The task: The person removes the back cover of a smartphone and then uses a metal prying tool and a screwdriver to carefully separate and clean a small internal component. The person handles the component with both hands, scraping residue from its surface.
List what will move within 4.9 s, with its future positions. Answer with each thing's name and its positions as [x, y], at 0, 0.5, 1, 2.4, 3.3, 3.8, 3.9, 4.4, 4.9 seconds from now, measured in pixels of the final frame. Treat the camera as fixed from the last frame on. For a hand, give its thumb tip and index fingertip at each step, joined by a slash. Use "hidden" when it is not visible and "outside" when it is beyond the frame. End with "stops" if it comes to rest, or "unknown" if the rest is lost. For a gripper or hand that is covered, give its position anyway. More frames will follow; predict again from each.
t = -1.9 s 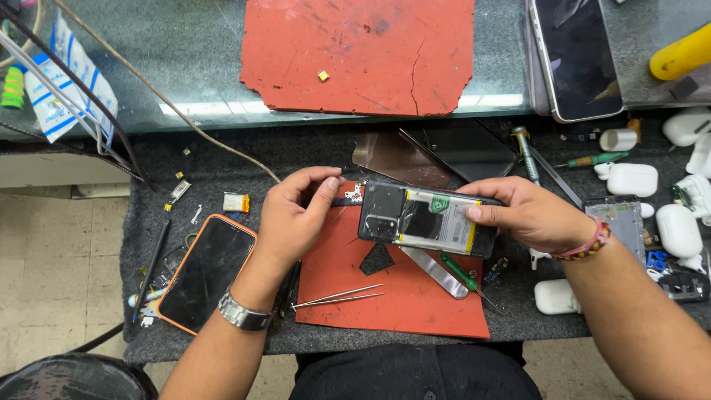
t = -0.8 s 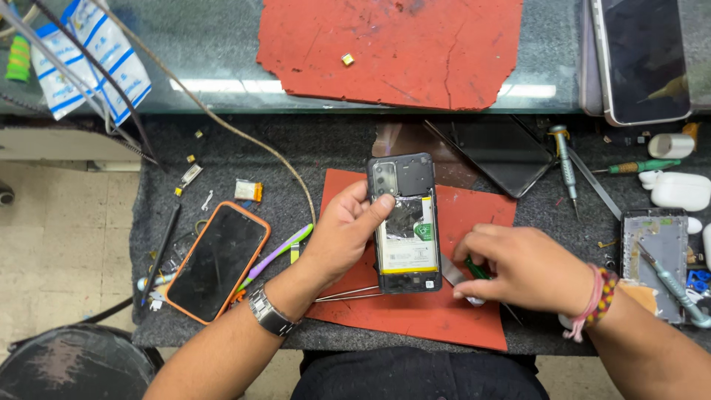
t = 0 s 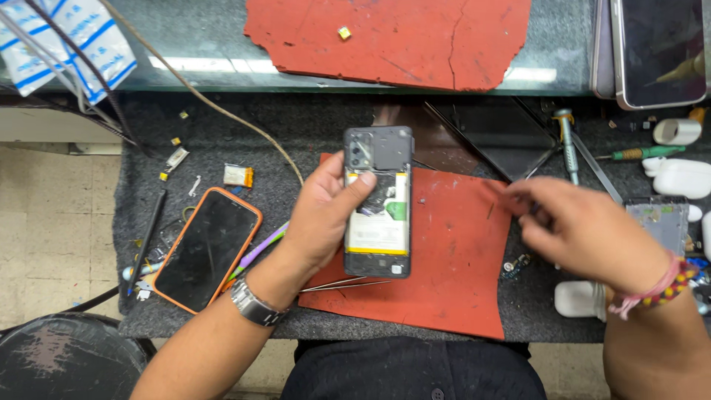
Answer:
smartphone with exposed battery: [378, 202] [400, 214] [424, 200] [431, 225] [419, 212] [416, 215] [404, 204] [396, 188] [393, 188]
black phone back frame: [379, 150] [403, 165] [398, 175] hidden hidden hidden hidden hidden hidden
SIM card tray: hidden hidden hidden hidden hidden hidden [420, 266] [422, 245] [427, 247]
green-handled screwdriver: [519, 227] [553, 201] [559, 209] stops
left hand: [373, 177]/[381, 156] [386, 196]/[404, 169] [342, 156]/[414, 169] [436, 216]/[443, 192] [426, 220]/[406, 162] [424, 221]/[406, 160] [412, 210]/[391, 154] [408, 197]/[384, 136] [402, 194]/[373, 136]
right hand: [523, 225]/[513, 193] [510, 192]/[519, 164] [471, 221]/[460, 193] [430, 283]/[458, 290] [438, 296]/[433, 284] [438, 298]/[428, 289] [437, 271]/[442, 270] [427, 247]/[408, 227] [437, 247]/[414, 237]

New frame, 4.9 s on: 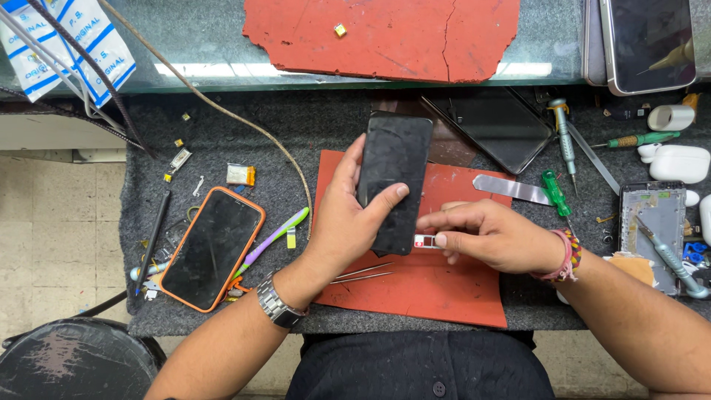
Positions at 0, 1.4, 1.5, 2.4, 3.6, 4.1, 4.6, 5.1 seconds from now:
smartphone with exposed battery: [393, 183] [422, 218] [419, 215] [417, 231] [402, 246] [400, 240] [400, 238] [389, 214]
left hand: [402, 189]/[372, 133] [421, 210]/[424, 176] [420, 208]/[422, 172] [417, 220]/[431, 187] [406, 212]/[444, 243] [402, 208]/[441, 236] [402, 203]/[442, 235] [339, 164]/[422, 168]
right hand: [439, 241]/[416, 232] [437, 281]/[450, 275] [446, 284]/[452, 275] [447, 225]/[471, 224] [442, 230]/[473, 204] [444, 228]/[476, 195] [444, 221]/[467, 191] [421, 248]/[439, 217]

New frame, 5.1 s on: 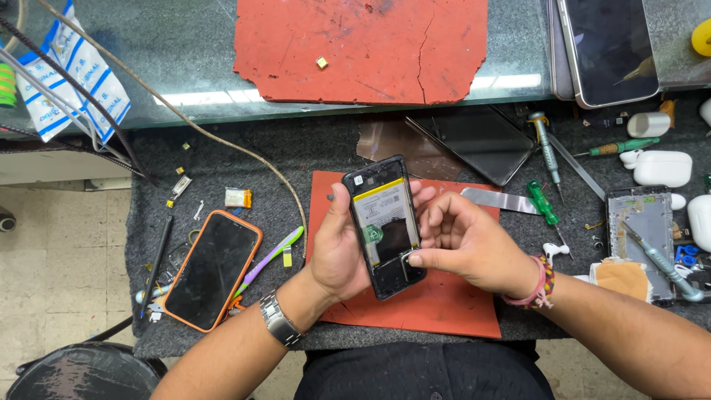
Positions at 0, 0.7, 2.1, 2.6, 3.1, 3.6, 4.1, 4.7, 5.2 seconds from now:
smartphone with exposed battery: [384, 228] [393, 238] [369, 229] [360, 196] [397, 252] [407, 256] [408, 255] [414, 263] [400, 249]
black phone back frame: [394, 270] [399, 278] [387, 269] [402, 217] [408, 247] [412, 258] [412, 261] [420, 270] [415, 260]
left hand: [333, 182]/[414, 182] [345, 193]/[425, 199] [301, 195]/[391, 184] [277, 194]/[364, 146] [386, 226]/[436, 225] [407, 273]/[428, 215] [411, 274]/[427, 215] [406, 299]/[436, 222] [384, 258]/[446, 232]
right hand: [418, 261]/[434, 230] [418, 253]/[439, 224] [412, 268]/[440, 251] [427, 228]/[421, 203] [451, 223]/[446, 193] [446, 231]/[477, 212] [447, 233]/[476, 209] [462, 242]/[505, 228] [461, 248]/[484, 206]

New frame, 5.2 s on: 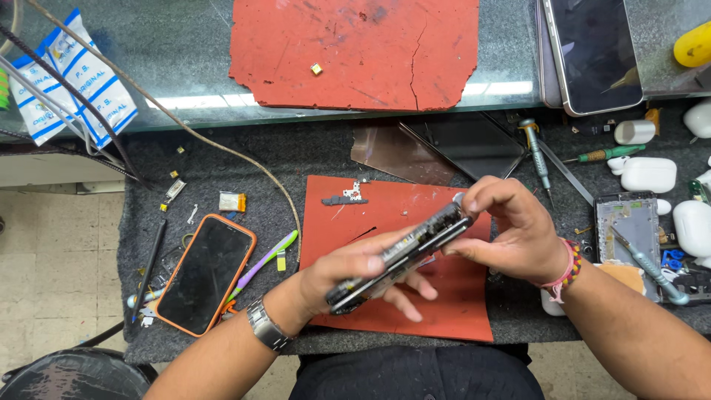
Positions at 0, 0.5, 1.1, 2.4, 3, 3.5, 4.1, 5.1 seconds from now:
smartphone with exposed battery: [394, 253] [384, 240] [351, 216] [367, 256] [335, 224] [328, 216] [315, 219] [311, 251]
black phone back frame: [409, 264] [441, 275] [454, 208] [469, 144] [457, 143] stops
left hand: [378, 262]/[440, 236] [359, 227]/[417, 213] [351, 214]/[370, 186] [380, 257]/[389, 209] [339, 209]/[347, 173] [325, 197]/[326, 162] [314, 198]/[315, 166] [347, 204]/[347, 194]
right hand: [455, 253]/[477, 211] [480, 239]/[484, 225] [511, 200]/[522, 186] [536, 163]/[531, 156] [417, 284]/[402, 274] [383, 302]/[372, 291] [367, 267]/[373, 258] [442, 237]/[435, 217]

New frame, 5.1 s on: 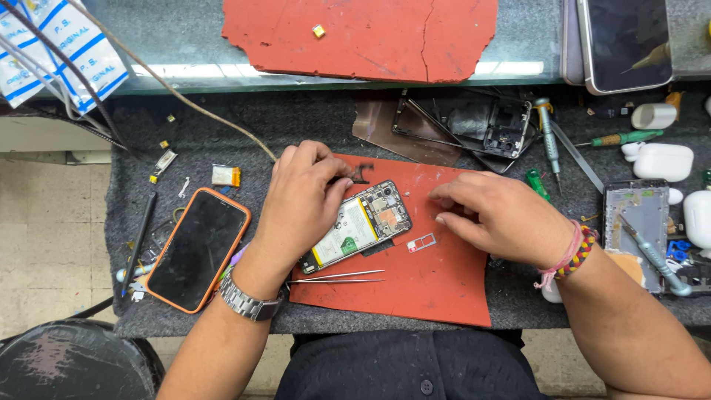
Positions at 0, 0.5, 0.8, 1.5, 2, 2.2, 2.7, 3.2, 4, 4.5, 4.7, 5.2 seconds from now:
small black plastic component: [358, 174] [396, 202] [422, 207] [428, 216] [401, 206] [400, 208] [412, 206] [404, 214] [404, 207] [421, 226] [422, 228] [420, 232]
left hand: [347, 184]/[346, 174] [391, 205]/[396, 176] [417, 212]/[421, 186] [426, 231]/[427, 197] [396, 209]/[393, 195] [393, 207]/[392, 197] [400, 206]/[410, 181] [392, 208]/[401, 197] [390, 202]/[398, 190] [410, 222]/[420, 213] [414, 230]/[419, 220] [419, 237]/[421, 226]
right hand: [443, 220]/[437, 200] [448, 200]/[441, 189] [443, 205]/[438, 196] [438, 219]/[439, 209] [519, 150]/[530, 146] [506, 155]/[518, 142] [469, 186]/[473, 168] [429, 233]/[427, 220] [438, 211]/[437, 198] [433, 222]/[435, 207] [432, 225]/[433, 211] [433, 227]/[436, 222]

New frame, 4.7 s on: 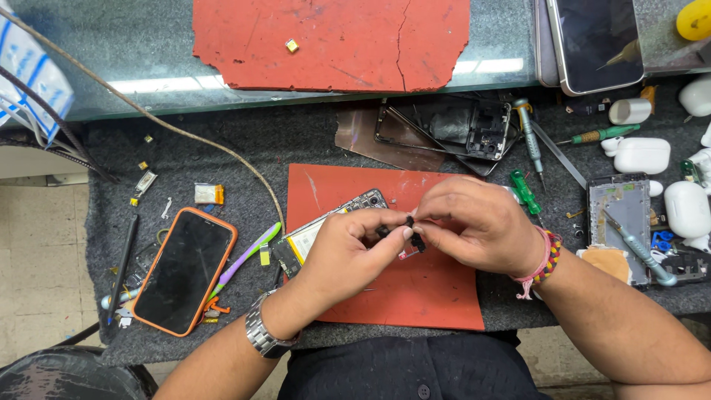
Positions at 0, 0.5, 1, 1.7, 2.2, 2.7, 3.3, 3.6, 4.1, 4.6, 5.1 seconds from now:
small black plastic component: [412, 232] [410, 237] [410, 235] [408, 234] [406, 232] [403, 229] [382, 204] [390, 206] [400, 210] [406, 214] [406, 215]
left hand: [404, 235]/[410, 224] [410, 242]/[411, 231] [410, 243]/[411, 230] [408, 242]/[415, 235] [407, 241]/[412, 235] [404, 233]/[409, 230] [366, 199]/[371, 190] [374, 205]/[380, 194] [394, 222]/[396, 203] [399, 226]/[402, 212] [395, 225]/[396, 217]
right hand: [422, 229]/[422, 216] [423, 231]/[425, 226] [418, 234]/[421, 226] [419, 230]/[426, 229] [418, 230]/[422, 225] [419, 225]/[418, 221] [451, 225]/[454, 230] [418, 223]/[419, 211] [415, 220]/[416, 208] [424, 213]/[422, 210] [432, 208]/[429, 204]

